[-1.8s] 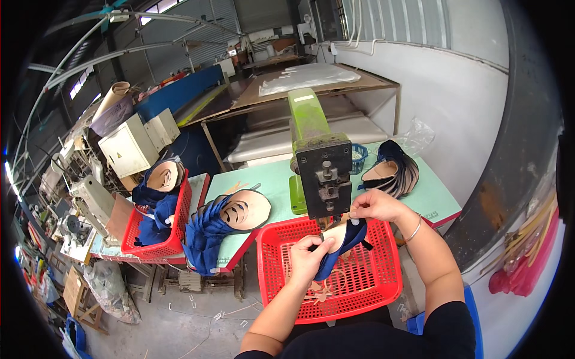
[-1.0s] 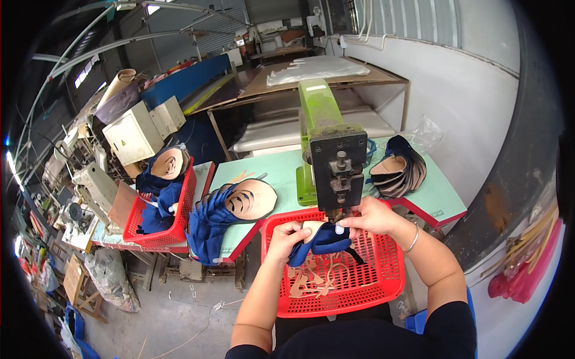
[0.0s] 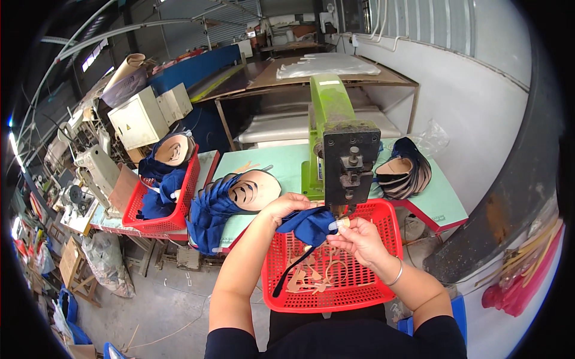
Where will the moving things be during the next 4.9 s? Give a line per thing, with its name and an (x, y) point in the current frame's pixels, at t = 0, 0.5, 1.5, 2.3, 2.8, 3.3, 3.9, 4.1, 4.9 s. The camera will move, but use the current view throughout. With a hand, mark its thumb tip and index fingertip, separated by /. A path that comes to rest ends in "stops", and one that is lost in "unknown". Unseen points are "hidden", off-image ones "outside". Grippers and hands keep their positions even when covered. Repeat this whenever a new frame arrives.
navy shoe upper with beige lining: (309, 224) (321, 240) (336, 248) (355, 238) (337, 237) (348, 244) (346, 242) (342, 243) (335, 257)
left hand: (314, 204)/(314, 208) (309, 223)/(307, 228) (314, 236)/(316, 234) (339, 225)/(338, 233) (332, 225)/(329, 226) (335, 230)/(335, 231) (326, 230)/(326, 232) (320, 230)/(319, 232) (329, 242)/(331, 245)
right hand: (343, 225)/(341, 227) (345, 228)/(343, 229) (343, 232)/(340, 233) (359, 223)/(356, 219) (349, 231)/(352, 227) (349, 224)/(349, 219) (358, 226)/(355, 223) (350, 229)/(349, 224) (340, 262)/(339, 247)

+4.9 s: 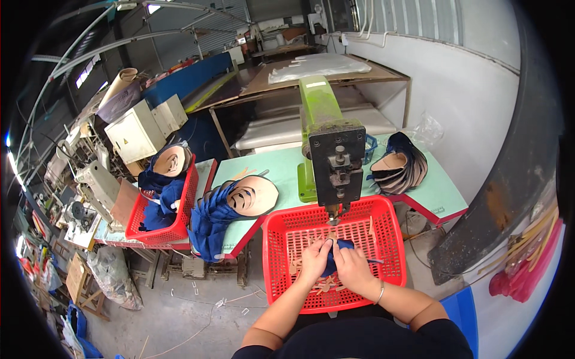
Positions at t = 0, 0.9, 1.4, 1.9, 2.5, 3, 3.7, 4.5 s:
navy shoe upper with beige lining: (334, 256) (328, 258) (337, 271) (353, 245) (353, 239) (354, 231) (350, 232) (330, 238)
left hand: (328, 242)/(330, 245) (319, 248)/(319, 250) (332, 259)/(330, 260) (340, 228)/(339, 233) (333, 225)/(334, 232) (328, 226)/(333, 228) (327, 229)/(324, 216) (306, 240)/(300, 226)
right hand: (340, 261)/(337, 246) (337, 266)/(335, 254) (348, 266)/(343, 262) (364, 237)/(362, 243) (367, 228)/(363, 230) (362, 211)/(359, 219) (356, 220)/(355, 219) (334, 229)/(340, 209)

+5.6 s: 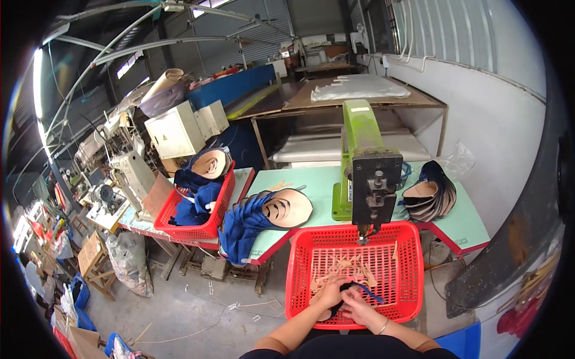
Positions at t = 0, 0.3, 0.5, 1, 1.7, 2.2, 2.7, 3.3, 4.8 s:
navy shoe upper with beige lining: (341, 297) (351, 299) (343, 290) (278, 202) hidden hidden hidden hidden hidden
stack of navy shoe uppers: (262, 218) (262, 218) (262, 218) (262, 218) (256, 217) (254, 213) (254, 224) (259, 197) (256, 188)
left hand: (347, 287)/(348, 278) (344, 282)/(350, 268) (331, 259)/(337, 251) (276, 207)/(278, 191) (252, 252)/(217, 240) (250, 256)/(225, 230) (255, 262)/(238, 228) (262, 233)/(250, 200) (338, 313)/(330, 286)
right hand: (344, 294)/(344, 289) (364, 279)/(353, 274) (367, 268)/(354, 266) (382, 295)/(376, 297) (288, 245)/(295, 231) (266, 212)/(262, 210) (260, 232)/(266, 228) (258, 202)/(265, 199) (435, 189)/(448, 183)

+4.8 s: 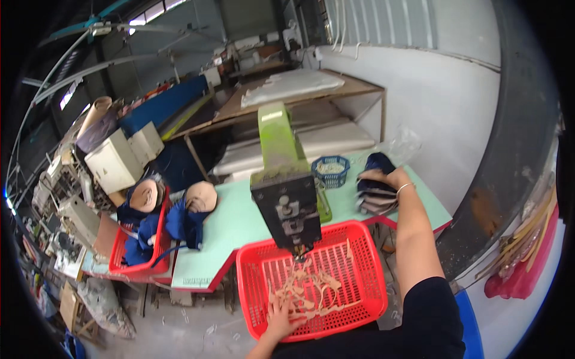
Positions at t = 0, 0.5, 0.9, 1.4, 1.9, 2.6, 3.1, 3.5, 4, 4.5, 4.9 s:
stack of navy shoe uppers: (378, 186) (407, 215) (371, 272) (321, 304) (321, 288) (309, 298) (302, 313) stops
navy shoe upper with beige lining: hidden hidden hidden hidden hidden hidden (279, 285) (290, 286) (292, 293) (287, 293) (289, 288)
left hand: (306, 322)/(290, 297) (339, 306)/(340, 291) (286, 318)/(288, 310) (277, 301)/(279, 297) (312, 317)/(307, 301) (307, 317)/(306, 309) (274, 312)/(276, 304) (294, 306)/(292, 291) (299, 301)/(297, 296) (296, 299)/(292, 294) (291, 292)/(284, 283)
right hand: (382, 177)/(396, 169) (423, 224)/(421, 206) (391, 270)/(386, 250) (328, 286)/(316, 277) (302, 295)/(310, 285) (333, 315)/(314, 293) (320, 293)/(315, 282) (302, 296)/(298, 284) (314, 295)/(307, 296) (309, 298)/(302, 293) (307, 290)/(308, 285)

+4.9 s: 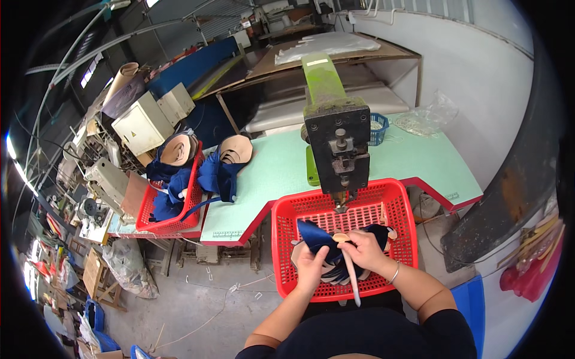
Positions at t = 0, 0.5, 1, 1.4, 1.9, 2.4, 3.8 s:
navy shoe upper with beige lining: (323, 242) (348, 243) (349, 250) (355, 231) (356, 229) (360, 231) (328, 237)
left hand: (325, 247)/(318, 238) (335, 249)/(335, 242) (343, 244)/(348, 236) (351, 220)/(347, 221) (353, 213)/(346, 219) (351, 211)/(345, 219) (312, 218)/(322, 218)
right hand: (341, 246)/(343, 241) (353, 228)/(353, 223) (361, 232)/(360, 224) (375, 213)/(372, 210) (379, 204)/(374, 204) (380, 203)/(374, 202) (348, 213)/(342, 213)

